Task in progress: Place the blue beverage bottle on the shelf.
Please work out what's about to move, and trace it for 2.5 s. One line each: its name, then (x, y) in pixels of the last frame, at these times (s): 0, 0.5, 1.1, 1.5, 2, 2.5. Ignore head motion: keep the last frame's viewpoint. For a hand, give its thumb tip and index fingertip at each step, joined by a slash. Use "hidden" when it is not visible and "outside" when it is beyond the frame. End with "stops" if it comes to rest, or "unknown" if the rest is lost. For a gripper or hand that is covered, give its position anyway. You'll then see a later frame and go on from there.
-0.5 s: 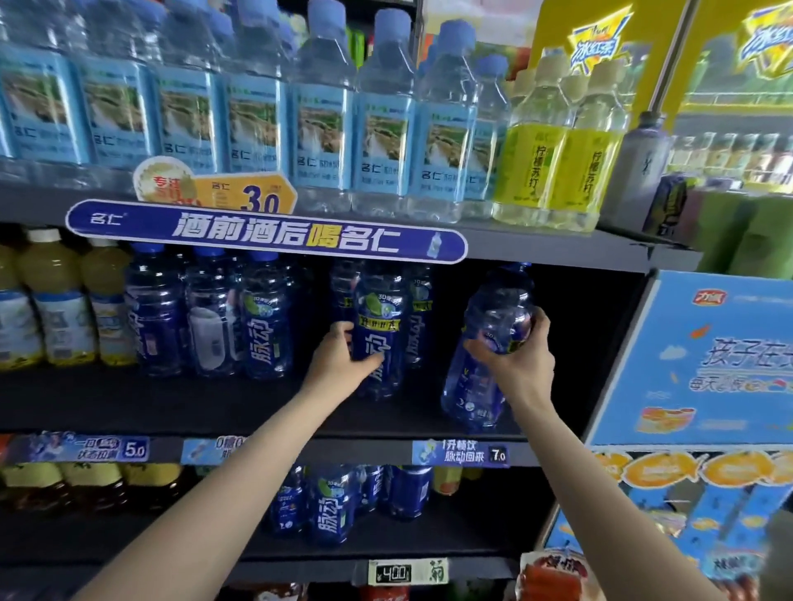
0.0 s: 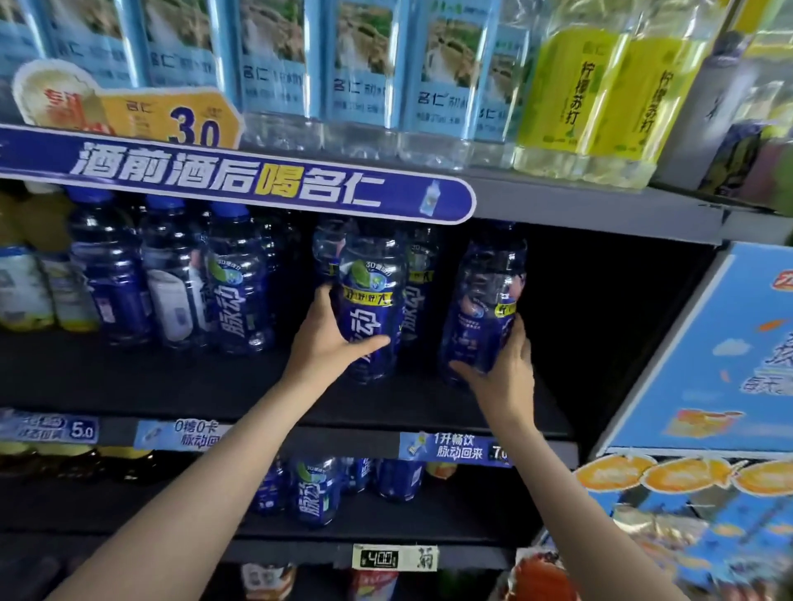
blue bottle with peach label: (483, 306) (472, 276) hidden hidden hidden hidden
blue bottle with lime label: (369, 304) (369, 305) (474, 313) (475, 296) stops
left hand: (387, 337)/(340, 283) (379, 344)/(339, 282) (429, 351)/(418, 298) (432, 311)/(379, 276) (430, 317)/(375, 286) (407, 321)/(378, 291)
right hand: (453, 361)/(517, 312) (446, 316)/(497, 280) (461, 361)/(498, 326) (465, 331)/(499, 305) (461, 329)/(493, 299) (463, 337)/(492, 307)

